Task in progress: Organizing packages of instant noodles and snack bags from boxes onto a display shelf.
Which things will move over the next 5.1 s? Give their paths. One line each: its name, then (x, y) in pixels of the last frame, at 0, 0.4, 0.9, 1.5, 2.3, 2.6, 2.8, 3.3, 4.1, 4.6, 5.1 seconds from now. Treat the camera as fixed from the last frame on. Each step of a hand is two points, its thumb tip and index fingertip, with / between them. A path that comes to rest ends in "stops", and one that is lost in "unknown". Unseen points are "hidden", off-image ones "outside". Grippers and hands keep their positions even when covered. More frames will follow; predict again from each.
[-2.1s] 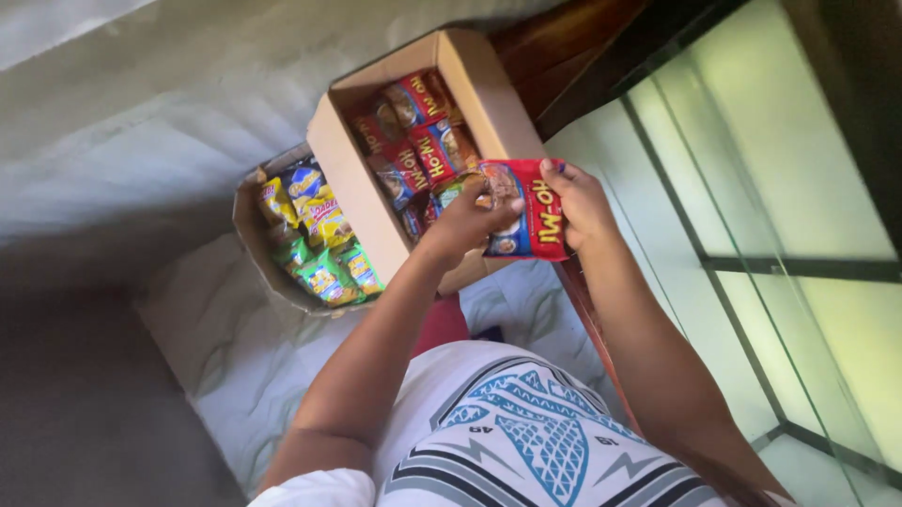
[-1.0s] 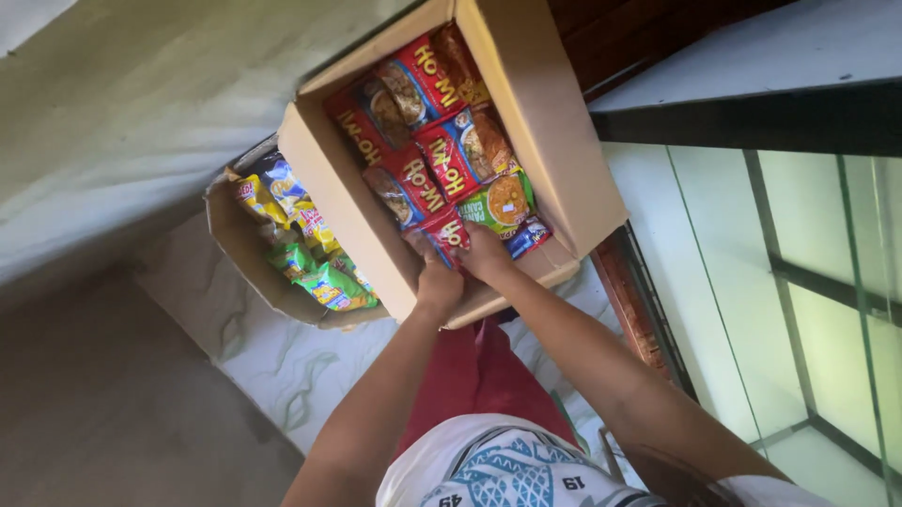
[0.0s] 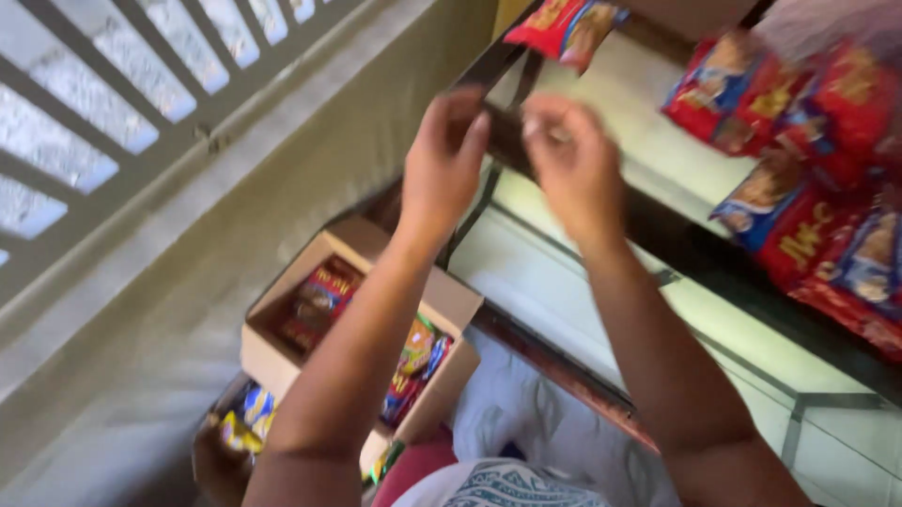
red Ho-Mi noodle packet: (567, 28) (570, 40) (557, 206) (643, 343) (583, 334) (568, 339) (553, 327) (437, 307) (407, 342) (405, 337) (405, 331)
left hand: (486, 123)/(477, 99) (550, 41)/(527, 38) (557, 208)/(524, 149) (604, 358)/(581, 300) (521, 315)/(516, 306) (506, 311)/(505, 311) (498, 318)/(494, 299) (431, 312)/(422, 304) (381, 345)/(375, 329) (380, 347)/(380, 323) (384, 342)/(386, 319)
right hand: (529, 130)/(530, 107) (574, 65)/(575, 59) (590, 218)/(619, 175) (663, 297)/(668, 281) (606, 351)/(592, 307) (601, 343)/(573, 315) (584, 337)/(558, 313) (475, 306)/(468, 296) (441, 381)/(446, 386) (420, 370)/(400, 354) (423, 352)/(415, 323)

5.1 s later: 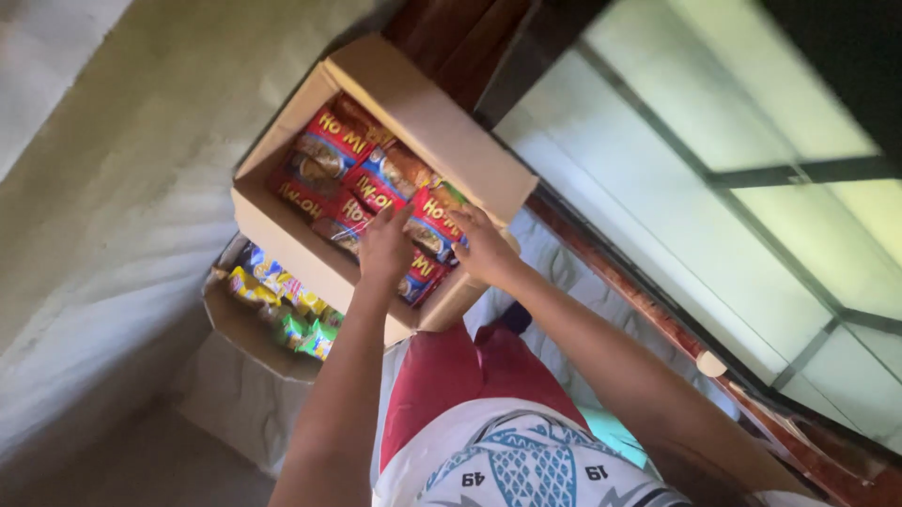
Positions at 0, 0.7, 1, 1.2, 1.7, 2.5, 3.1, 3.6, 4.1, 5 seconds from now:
red Ho-Mi noodle packet: outside outside outside outside outside (653, 271) (502, 223) (434, 219) (371, 169) (334, 131)
left hand: (410, 232)/(413, 204) outside outside outside outside (591, 298)/(583, 275) (376, 237)/(388, 234) (385, 200)/(391, 201) (335, 153)/(330, 154) (344, 140)/(335, 110)
right hand: (456, 248)/(449, 212) outside outside outside outside (781, 392)/(768, 343) (564, 199)/(559, 205) (453, 175)/(450, 181) (400, 173)/(400, 164) (382, 154)/(391, 142)

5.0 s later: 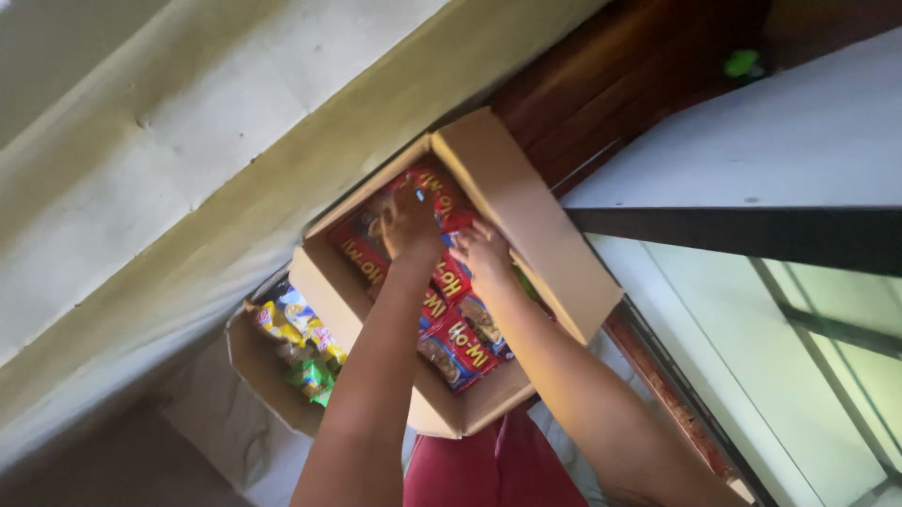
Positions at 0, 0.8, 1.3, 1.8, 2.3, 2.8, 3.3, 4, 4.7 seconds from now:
red Ho-Mi noodle packet: outside outside outside outside outside outside outside (506, 315) (486, 262)
left hand: (429, 218)/(426, 185) (819, 504)/(875, 484) outside unknown
right hand: (463, 235)/(472, 220) outside outside outside outside outside outside (531, 323)/(519, 323) (494, 271)/(498, 263)

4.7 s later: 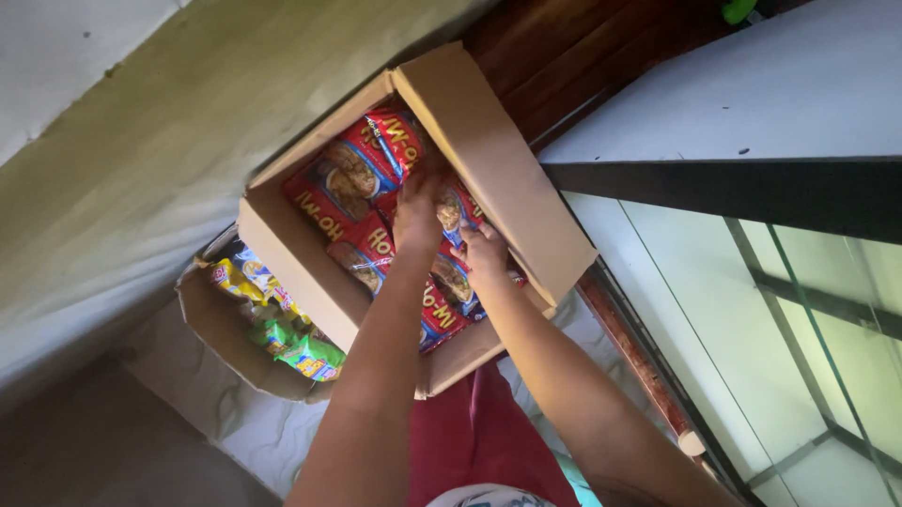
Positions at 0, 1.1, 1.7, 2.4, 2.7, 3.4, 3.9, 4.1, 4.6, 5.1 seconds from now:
red Ho-Mi noodle packet: (454, 214) hidden (414, 202) stops
red Ho-Mi noodle packet: outside outside outside outside outside (475, 294) (473, 263) (467, 252) (472, 254) (470, 269)
left hand: (434, 205)/(443, 173) (743, 468)/(749, 435) outside outside outside (428, 263)/(430, 276) (461, 234)/(444, 215) (459, 242)/(446, 205) (456, 240)/(474, 218) (457, 269)/(469, 238)
right hand: (463, 223)/(467, 216) outside outside outside outside (513, 325)/(513, 321) (489, 286)/(504, 262) (483, 292)/(489, 267) (469, 286)/(467, 248) (492, 296)/(497, 268)

